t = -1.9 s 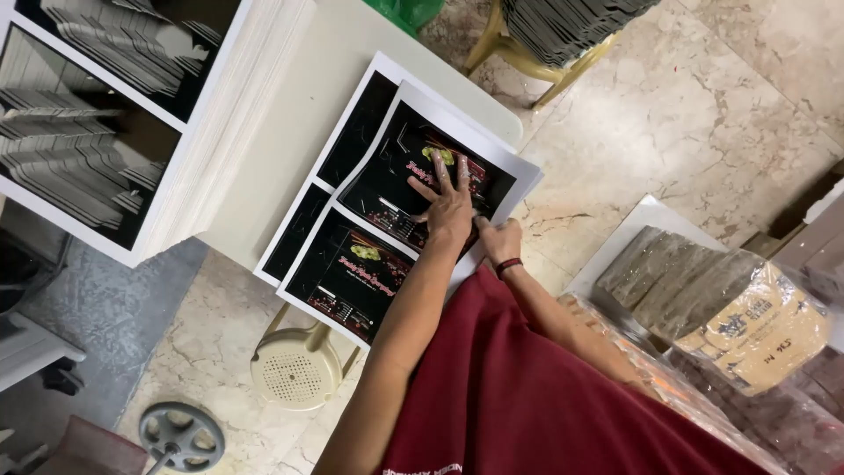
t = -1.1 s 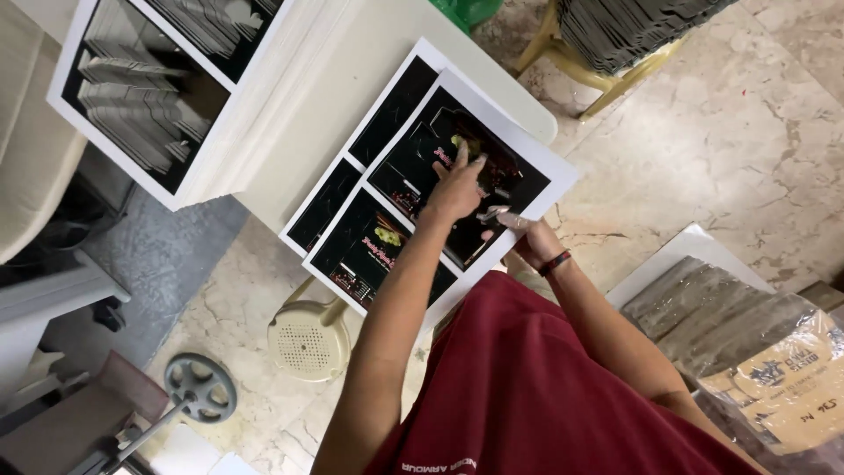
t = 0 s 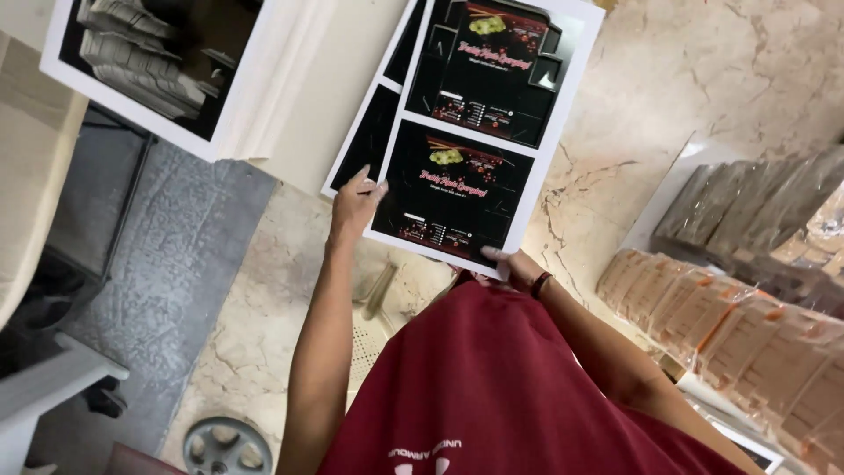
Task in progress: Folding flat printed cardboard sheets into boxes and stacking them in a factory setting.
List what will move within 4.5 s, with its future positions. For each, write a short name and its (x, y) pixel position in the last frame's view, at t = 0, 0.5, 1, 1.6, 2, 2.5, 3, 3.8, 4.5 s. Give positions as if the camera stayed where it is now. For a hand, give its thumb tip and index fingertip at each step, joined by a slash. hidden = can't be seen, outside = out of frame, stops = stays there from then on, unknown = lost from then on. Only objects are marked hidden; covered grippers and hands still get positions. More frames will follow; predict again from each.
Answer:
left hand: (388, 186)/(370, 167) (477, 247)/(447, 181) (460, 248)/(442, 176) (493, 201)/(463, 152) (505, 197)/(474, 144) (487, 226)/(504, 173) (482, 216)/(504, 180) (478, 213)/(496, 174) (475, 210)/(495, 176)
right hand: (471, 257)/(479, 251) (474, 255)/(477, 250) (481, 264)/(493, 255) (507, 215)/(509, 222) (500, 214)/(508, 228) (497, 199)/(503, 212) (492, 202)/(516, 196) (491, 207)/(511, 220) (498, 198)/(509, 208)

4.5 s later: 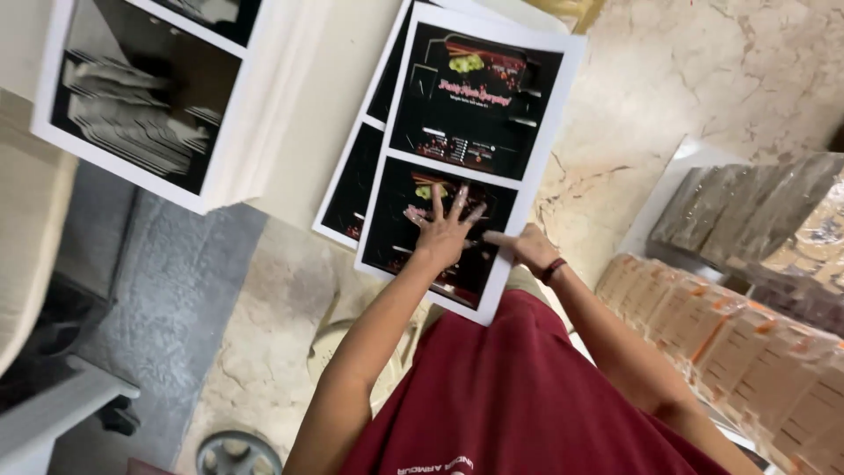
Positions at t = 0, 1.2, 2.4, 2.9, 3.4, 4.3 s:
white-bordered bunch of die-cut sheets: (455, 169) (480, 154) (394, 172) (394, 172) (423, 190) (399, 184)
left hand: (462, 243)/(481, 209) (420, 179)/(411, 181) outside outside (537, 81)/(519, 55) (503, 140)/(445, 98)
right hand: (483, 235)/(496, 241) (579, 162)/(580, 174) (468, 167)/(470, 157) (488, 148)/(501, 145) (556, 120)/(570, 108) (506, 141)/(540, 139)

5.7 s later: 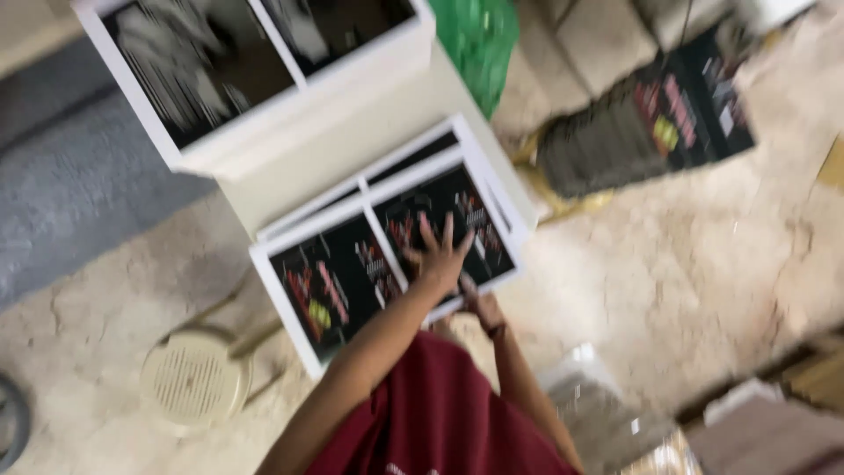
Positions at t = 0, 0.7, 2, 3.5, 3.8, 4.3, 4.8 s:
white-bordered bunch of die-cut sheets: (386, 253) (398, 252) (397, 258) (382, 253) (395, 251) (394, 246) (406, 244)
bunch of black printed box blanks: hidden hidden hidden (454, 219) (490, 203) (572, 207) (741, 128)
left hand: (454, 287)/(473, 234) (463, 270)/(478, 225) (437, 257)/(473, 247) (504, 278)/(490, 272) (517, 284)/(498, 277) (522, 280)/(500, 223) (633, 126)/(617, 95)
right hand: (449, 261)/(461, 285) (466, 276)/(459, 270) (455, 274)/(458, 279) (504, 258)/(495, 262) (492, 229)/(491, 239) (603, 222)/(592, 228) (780, 159)/(795, 150)

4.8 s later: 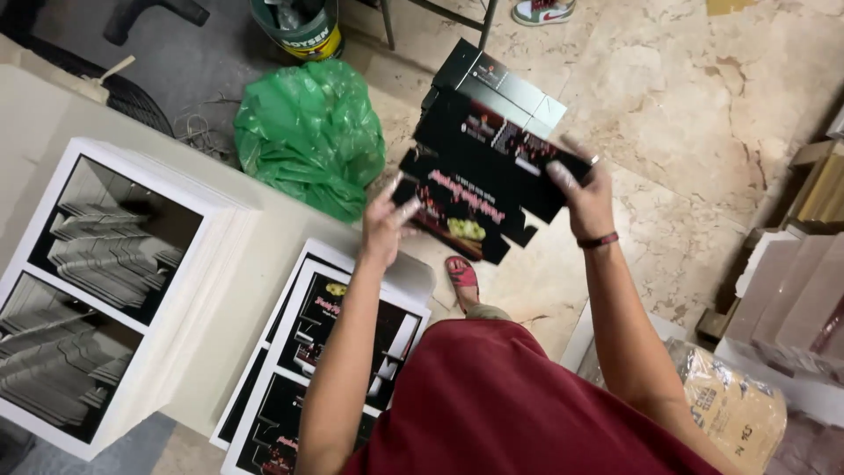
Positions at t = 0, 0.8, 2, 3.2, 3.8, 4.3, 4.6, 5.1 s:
bunch of black printed box blanks: (488, 172) (483, 117) hidden (481, 118) stops
left hand: (417, 202)/(395, 175) (417, 147)/(416, 139) outside (347, 457)/(333, 405) (350, 453)/(345, 402) (330, 456)/(338, 407) (332, 454)/(344, 404) (333, 457)/(365, 430)
right hand: (549, 164)/(564, 140) (539, 92)/(544, 89) (356, 411)/(370, 407) (343, 443)/(369, 447) (356, 453)/(366, 445) (354, 448)/(368, 465) (345, 455)/(363, 474) (338, 458)/outside

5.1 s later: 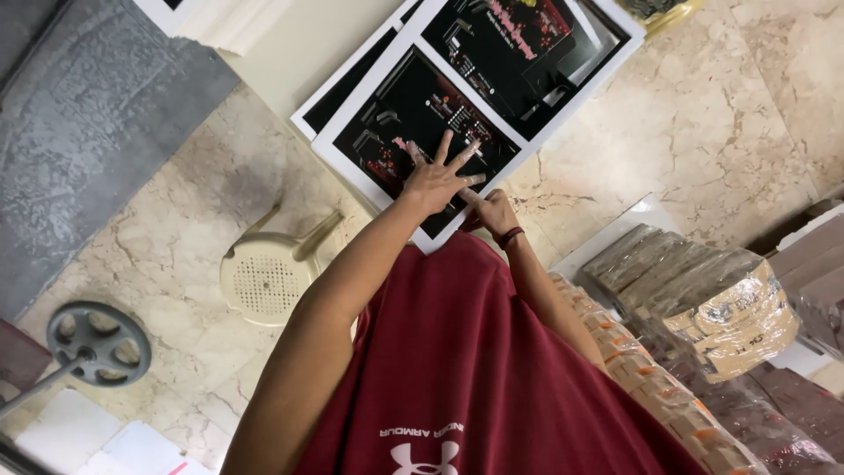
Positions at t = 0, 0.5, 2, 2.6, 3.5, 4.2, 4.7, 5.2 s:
white-bordered bunch of die-cut sheets: (472, 95) (468, 93) (469, 93) (475, 97) (483, 101) outside outside outside
bunch of black printed box blanks: hidden hidden (424, 151) (429, 151) (435, 152) (427, 129) stops
left hand: (436, 193)/(481, 179) (442, 185)/(464, 154) (385, 168)/(325, 160) (430, 214)/(389, 219) (419, 207)/(395, 213) outside outside (237, 14)/outside
right hand: (454, 189)/(459, 221) (465, 179)/(473, 197) (602, 32)/(602, 9) (601, 22)/outside (616, 18)/(625, 0) outside outside outside

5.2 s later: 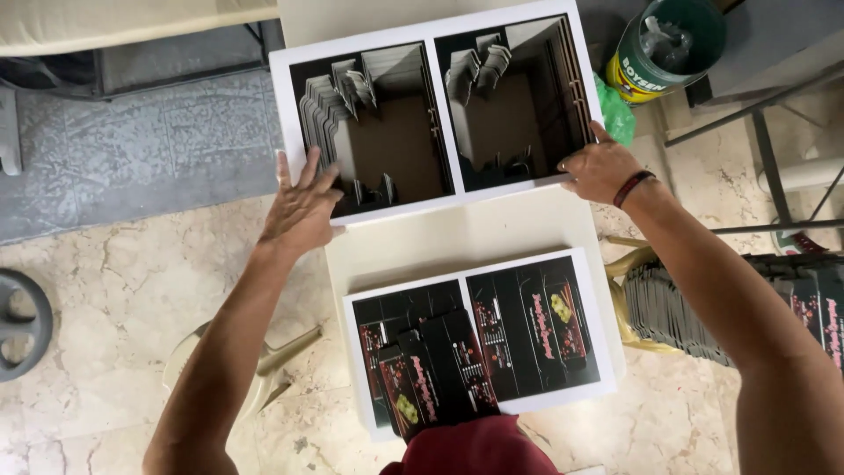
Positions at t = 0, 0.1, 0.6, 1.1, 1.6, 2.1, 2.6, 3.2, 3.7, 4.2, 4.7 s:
bunch of black printed box blanks: (435, 373) (435, 373) (435, 381) (470, 386) (551, 367) outside (822, 320) (830, 330) stops
stack of black printed sheets: (480, 340) (480, 340) (480, 340) (480, 340) (480, 340) (480, 340) (480, 340) (480, 340) (488, 361) (461, 357) (455, 359)
left hand: (342, 232)/(337, 200) (356, 242)/(339, 163) (430, 417)/(377, 393) (422, 413)/(416, 397) (486, 385)/(480, 374) (817, 381)/(783, 343) (765, 298)/(785, 262) (649, 320)/(672, 287) (365, 392)/(336, 380) (362, 378)/(346, 363) (368, 393)/(354, 375)
right hand: (562, 186)/(568, 167) (561, 190)/(552, 155) (482, 407)/(492, 368) (530, 392)/(533, 367) (610, 395)/(611, 368) outside outside outside (597, 361)/(606, 359) (585, 366)/(599, 358) (592, 358)/(606, 353)

